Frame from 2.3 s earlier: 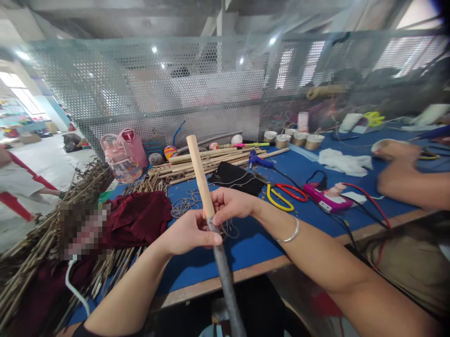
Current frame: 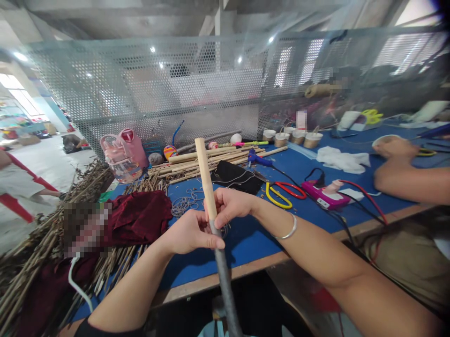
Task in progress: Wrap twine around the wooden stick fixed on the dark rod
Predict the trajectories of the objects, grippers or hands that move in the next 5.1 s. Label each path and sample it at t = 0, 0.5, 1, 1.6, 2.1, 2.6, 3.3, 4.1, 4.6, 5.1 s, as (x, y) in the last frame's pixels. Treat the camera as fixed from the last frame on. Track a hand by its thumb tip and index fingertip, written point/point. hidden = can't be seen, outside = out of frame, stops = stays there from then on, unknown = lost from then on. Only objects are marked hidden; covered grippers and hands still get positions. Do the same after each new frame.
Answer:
wooden stick with dark gray wrapped shaft: (218, 241) (213, 240) (217, 241) (215, 241) (216, 261) (218, 259) (220, 254) (217, 222) (214, 221) (217, 227)
gray twine: (227, 228) (224, 226) (227, 227) (226, 228) (228, 232) (230, 232) (230, 235) (229, 219) stops
left hand: (225, 248)/(216, 239) (220, 247)/(213, 237) (224, 250)/(220, 245) (219, 247)/(224, 238) (207, 218)/(227, 235) (209, 225)/(219, 231) (230, 247)/(224, 242) (221, 200)/(216, 197) (220, 206)/(212, 207) (225, 203)/(204, 189)
right hand: (221, 232)/(209, 220) (217, 228)/(207, 217) (223, 235)/(211, 223) (221, 231)/(208, 224) (216, 232)/(208, 225) (218, 225)/(207, 223) (223, 236)/(212, 229) (213, 190)/(208, 190) (210, 192)/(204, 192) (214, 190)/(205, 191)

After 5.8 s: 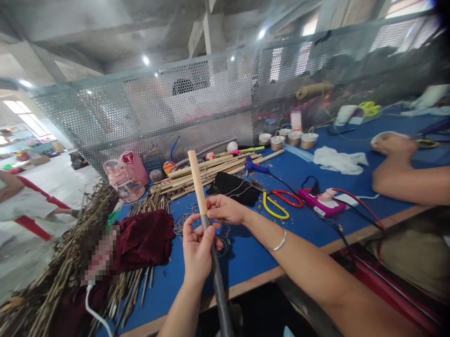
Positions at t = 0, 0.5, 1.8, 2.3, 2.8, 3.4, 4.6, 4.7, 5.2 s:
wooden stick with dark gray wrapped shaft: (212, 245) (212, 240) (208, 231) (210, 261) (218, 247) (216, 251) (214, 256) stops
gray twine: (224, 240) (221, 228) (219, 226) (222, 248) (223, 245) stops
left hand: (213, 225)/(201, 218) (214, 227)/(218, 225) (208, 225)/(214, 224) (203, 227)/(206, 226) (220, 216)/(218, 222) (209, 212)/(207, 221) (216, 228)/(213, 227) (215, 228)/(215, 225) (215, 229)/(212, 228)
right hand: (208, 215)/(205, 213) (210, 216)/(203, 209) (209, 215)/(199, 215) (202, 220)/(196, 220) unknown

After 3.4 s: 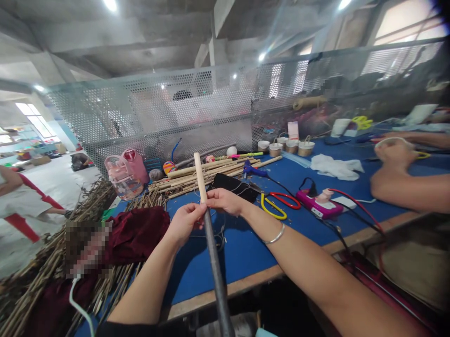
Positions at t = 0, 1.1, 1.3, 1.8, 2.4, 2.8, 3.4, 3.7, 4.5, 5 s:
wooden stick with dark gray wrapped shaft: (211, 244) (209, 250) (209, 250) (209, 253) (208, 248) (207, 248) (209, 246) (208, 247) stops
gray twine: (220, 235) (219, 237) (219, 237) (219, 238) (217, 234) (218, 233) (218, 233) (218, 231) (216, 228) (215, 227)
left hand: (206, 204)/(204, 215) (212, 220)/(209, 221) (211, 220)/(211, 220) (211, 222)/(208, 222) (211, 220)/(207, 221) (212, 221)/(207, 223) (210, 220)/(211, 221) (212, 221)/(208, 223) stops

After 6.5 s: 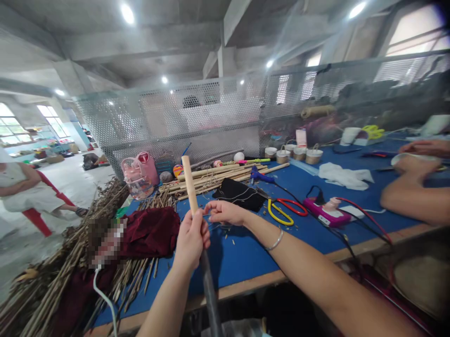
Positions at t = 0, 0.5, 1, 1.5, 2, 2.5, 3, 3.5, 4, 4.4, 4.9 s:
wooden stick with dark gray wrapped shaft: (201, 247) (148, 296) (172, 285) (195, 271) (202, 247) (207, 233) (203, 232) (203, 230) (205, 235) (213, 248) (214, 244)
gray twine: (219, 226) (227, 203) (240, 282) (226, 306) (239, 269) (240, 239) (240, 236) (237, 240) (239, 242) (242, 248) (241, 250)
left hand: (201, 209)/(204, 215) (154, 260)/(158, 270) (180, 243)/(189, 241) (208, 241)/(212, 240) (208, 206)/(212, 215) (196, 188)/(207, 196) (196, 193)/(208, 198) (205, 200)/(207, 206) (203, 204)/(209, 210) (207, 203)/(216, 212) (220, 215)/(214, 219)
right hand: (208, 216)/(206, 211) (261, 136)/(253, 146) (245, 272)/(218, 253) (214, 287)/(200, 226) (209, 232)/(201, 208) (208, 198)/(209, 198) (211, 201)/(211, 204) (210, 201)/(212, 206) (208, 204)/(209, 207) (212, 206)/(206, 206) (211, 207)/(208, 211)

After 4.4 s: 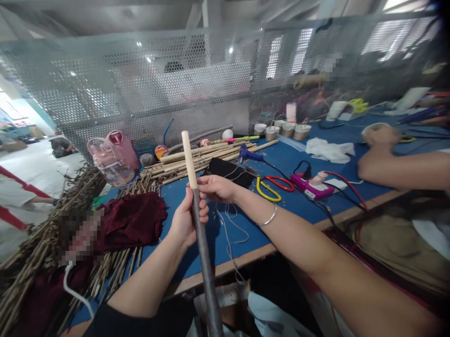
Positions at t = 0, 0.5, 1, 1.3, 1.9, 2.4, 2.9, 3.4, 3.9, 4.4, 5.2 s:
wooden stick with dark gray wrapped shaft: (200, 232) (201, 228) (203, 231) (203, 231) (200, 231) (200, 233) (205, 240) (202, 242) (200, 242) (200, 239) (201, 244)
gray twine: (231, 229) (230, 231) (231, 233) (232, 232) (231, 232) (231, 232) (235, 238) (234, 237) (234, 238) (231, 237) (234, 239)
left hand: (191, 186)/(202, 195) (207, 197)/(201, 202) (197, 193)/(203, 198) (197, 193)/(207, 201) (194, 195)/(200, 204) (206, 214)/(190, 209) (205, 213)/(199, 206) (202, 208)/(193, 206) (203, 210)/(192, 208) (204, 212)/(190, 207) (197, 214)/(201, 214)
right hand: (197, 188)/(192, 188) (196, 190)/(193, 193) (197, 192)/(193, 195) (198, 192)/(192, 195) (198, 194)/(189, 195) (196, 194)/(189, 197) (196, 199)/(192, 199) (197, 199)/(192, 199) (195, 202)/(189, 203) (196, 201)/(188, 202) (197, 210)/(190, 210)

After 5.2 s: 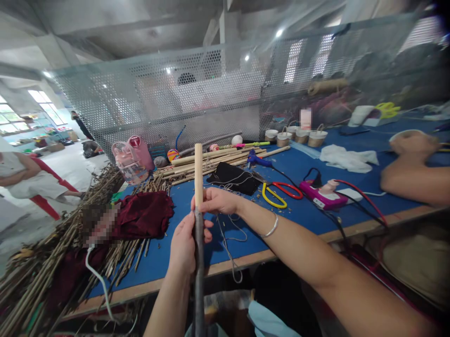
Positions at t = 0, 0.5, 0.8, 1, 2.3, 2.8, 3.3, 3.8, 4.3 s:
wooden stick with dark gray wrapped shaft: (200, 240) (197, 242) (195, 242) (196, 243) (194, 243) (187, 251) (169, 247) (175, 232) (182, 232)
gray twine: (230, 238) (227, 234) (225, 234) (226, 234) (221, 201) (221, 201) (221, 201) (211, 216) (215, 223)
left hand: (198, 212)/(202, 213) (199, 213)/(194, 212) (201, 214)/(198, 210) (204, 215)/(197, 209) (198, 213)/(194, 206) (193, 217)/(187, 210) (178, 211)/(174, 204) (185, 208)/(178, 201) (187, 207)/(184, 202)

